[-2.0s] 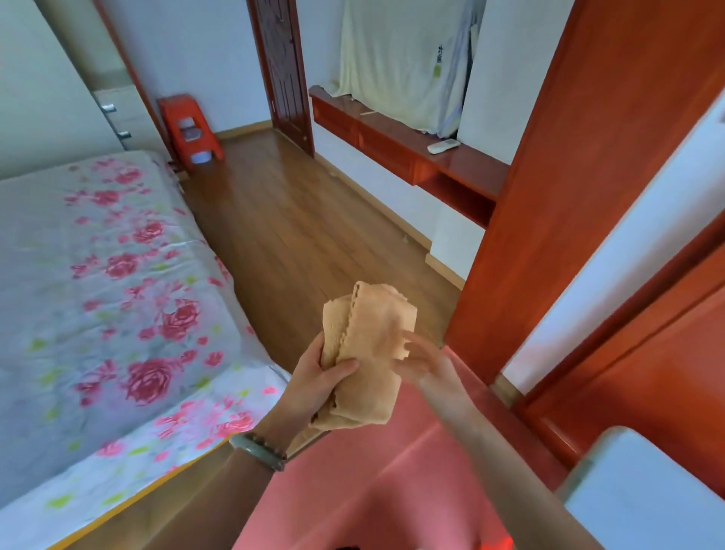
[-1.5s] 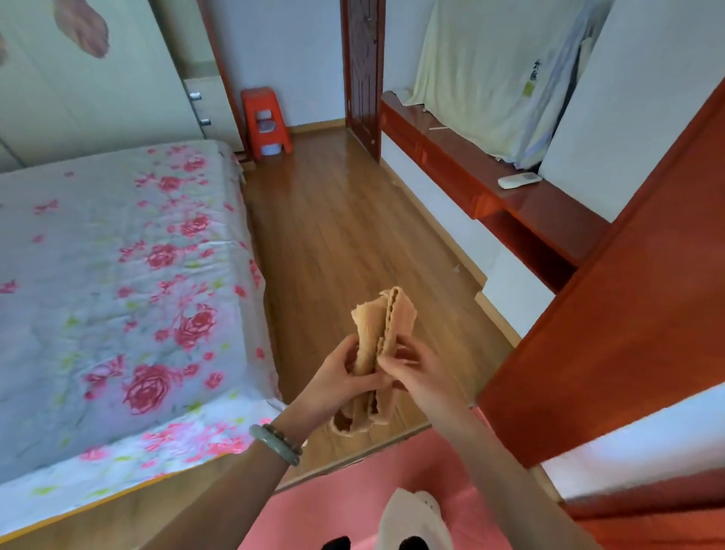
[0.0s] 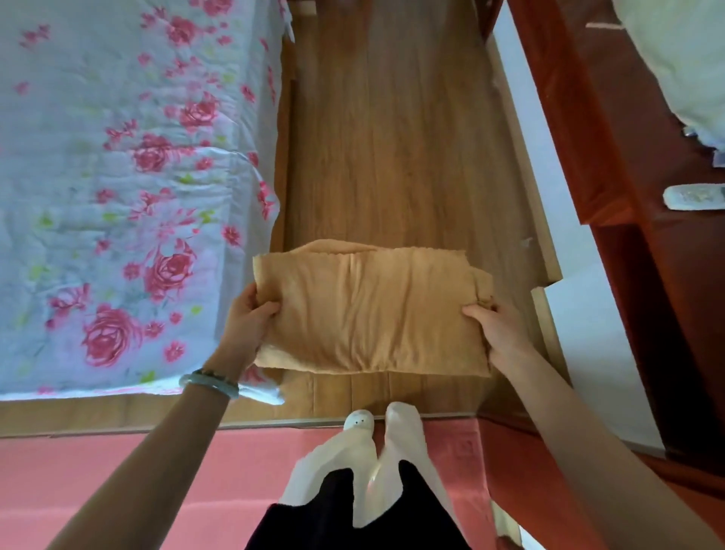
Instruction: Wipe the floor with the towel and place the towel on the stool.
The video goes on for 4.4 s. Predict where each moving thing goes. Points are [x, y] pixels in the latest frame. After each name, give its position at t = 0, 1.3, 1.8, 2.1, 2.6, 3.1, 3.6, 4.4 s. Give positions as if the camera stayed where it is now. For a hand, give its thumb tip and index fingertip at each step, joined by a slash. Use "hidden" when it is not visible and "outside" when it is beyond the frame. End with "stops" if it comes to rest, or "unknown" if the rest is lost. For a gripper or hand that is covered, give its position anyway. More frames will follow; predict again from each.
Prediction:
tan towel: [372, 310] [371, 327] [375, 332] [366, 288] [391, 314] [411, 302] [421, 321] [411, 294]
left hand: [278, 307]/[280, 296] [353, 328]/[343, 317] [370, 338]/[367, 325] [362, 294]/[359, 280] [386, 320]/[384, 306] [406, 309]/[406, 293] [411, 323]/[412, 310] [405, 296]/[403, 284]
right hand: [460, 304]/[466, 295] [387, 323]/[392, 309] [381, 333]/[381, 318] [373, 289]/[373, 275] [398, 314]/[399, 303] [419, 304]/[421, 291] [427, 324]/[433, 311] [416, 294]/[421, 282]

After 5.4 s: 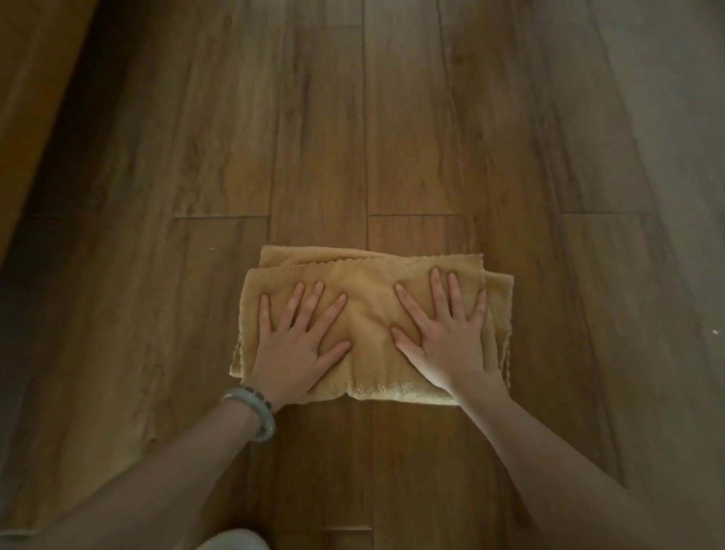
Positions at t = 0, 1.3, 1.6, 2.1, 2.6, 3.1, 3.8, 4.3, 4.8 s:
tan towel: [373, 325] [380, 233] [435, 211] [461, 166] [467, 128] [458, 82] [450, 53] [349, 98] [327, 53]
left hand: [348, 340]/[342, 294] [360, 238]/[363, 208] [409, 212]/[416, 186] [438, 175]/[439, 145] [447, 140]/[441, 115] [442, 96]/[435, 73] [428, 66]/[426, 44] [319, 113]/[323, 90] [305, 60]/[304, 40]
right hand: [393, 327]/[400, 283] [400, 235]/[418, 205] [453, 220]/[472, 189] [484, 170]/[497, 139] [487, 123]/[494, 96] [477, 76]/[475, 56] [471, 49]/[475, 24] [367, 99]/[371, 74] [346, 47]/[350, 26]

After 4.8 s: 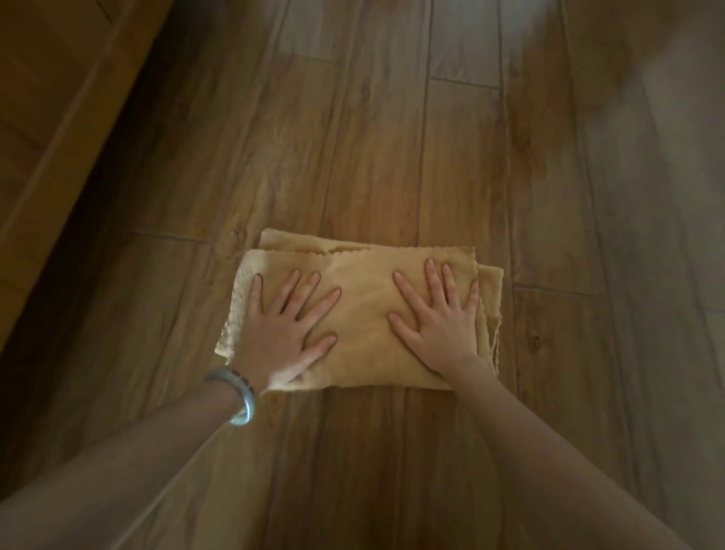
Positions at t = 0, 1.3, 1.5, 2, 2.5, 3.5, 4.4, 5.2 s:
tan towel: [364, 315] [408, 281] [456, 245] [534, 271] [568, 231] [547, 171] [423, 98] [418, 87]
left hand: [335, 333]/[336, 288] [375, 287]/[387, 248] [429, 251]/[435, 216] [514, 283]/[510, 247] [550, 239]/[546, 207] [527, 180]/[521, 151] [398, 108]/[394, 79] [395, 86]/[393, 71]
right hand: [390, 315]/[399, 273] [434, 295]/[452, 263] [484, 251]/[498, 220] [569, 275]/[568, 246] [597, 238]/[602, 214] [572, 173]/[571, 144] [444, 95]/[443, 74] [438, 83]/[438, 66]

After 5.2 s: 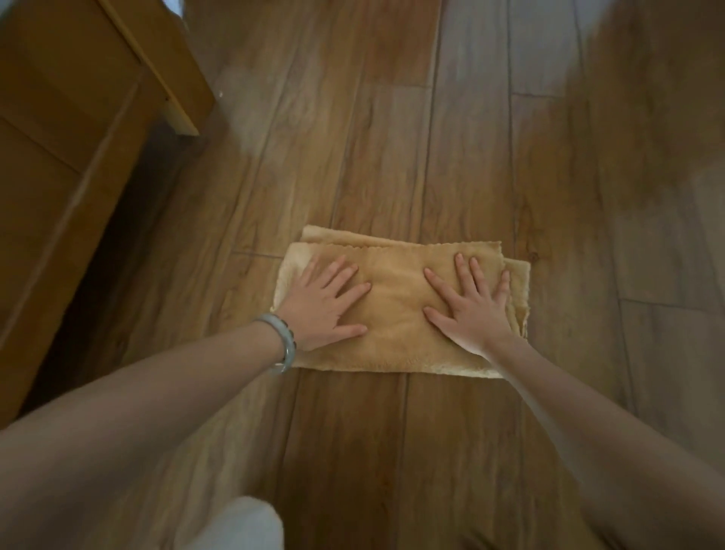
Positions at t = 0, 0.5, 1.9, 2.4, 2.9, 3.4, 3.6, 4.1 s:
tan towel: [400, 305] [394, 260] [499, 265] [556, 219] [572, 174] [574, 174] [566, 183] [544, 110]
left hand: [367, 323]/[371, 275] [373, 273]/[375, 234] [477, 278]/[473, 240] [530, 230]/[531, 200] [555, 183]/[550, 152] [555, 184]/[547, 151] [547, 191]/[539, 166] [522, 118]/[521, 91]
right hand: [426, 304]/[429, 263] [407, 272]/[420, 234] [516, 273]/[526, 246] [572, 228]/[586, 200] [580, 179]/[584, 160] [580, 178]/[579, 168] [577, 189]/[578, 174] [554, 116]/[563, 95]

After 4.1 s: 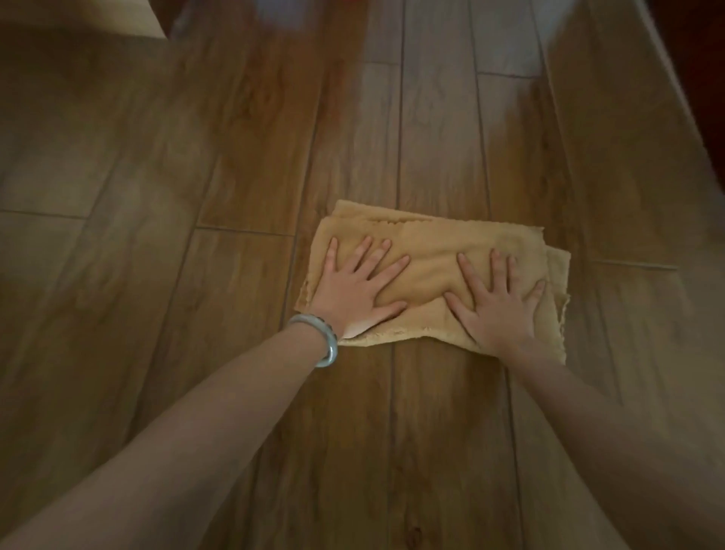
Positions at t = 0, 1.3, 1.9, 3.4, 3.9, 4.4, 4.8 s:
tan towel: [436, 281] [317, 209] [330, 163] [451, 136] [454, 106] [343, 115] [323, 57]
left hand: [404, 300]/[407, 252] [290, 230]/[298, 201] [312, 175]/[314, 157] [427, 156]/[412, 142] [428, 122]/[427, 92] [318, 133]/[318, 109] [300, 60]/[296, 42]
right hand: [447, 293]/[462, 251] [323, 212]/[349, 180] [335, 166]/[353, 137] [464, 130]/[465, 107] [462, 107]/[470, 84] [351, 118]/[355, 102] [330, 64]/[337, 39]

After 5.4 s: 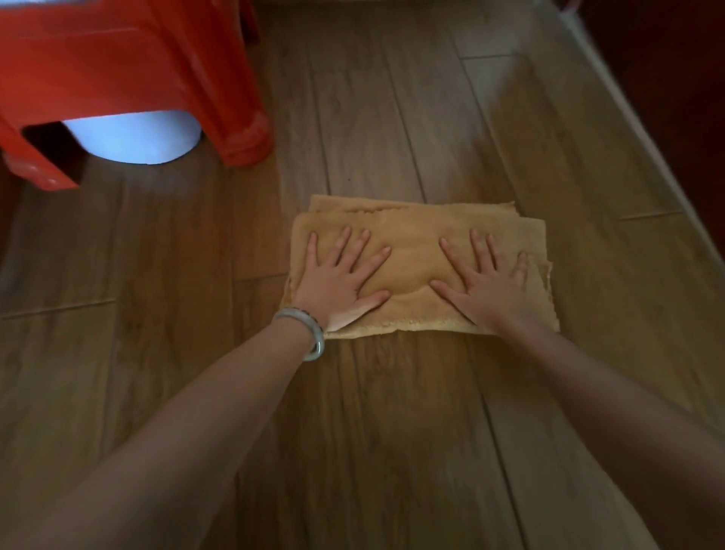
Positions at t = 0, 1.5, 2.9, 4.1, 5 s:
tan towel: [419, 269] [412, 410] hidden hidden hidden
left hand: [388, 288]/[388, 243] [364, 363]/[408, 343] unknown
right hand: [433, 280]/[444, 236] [395, 470]/[456, 414] unknown

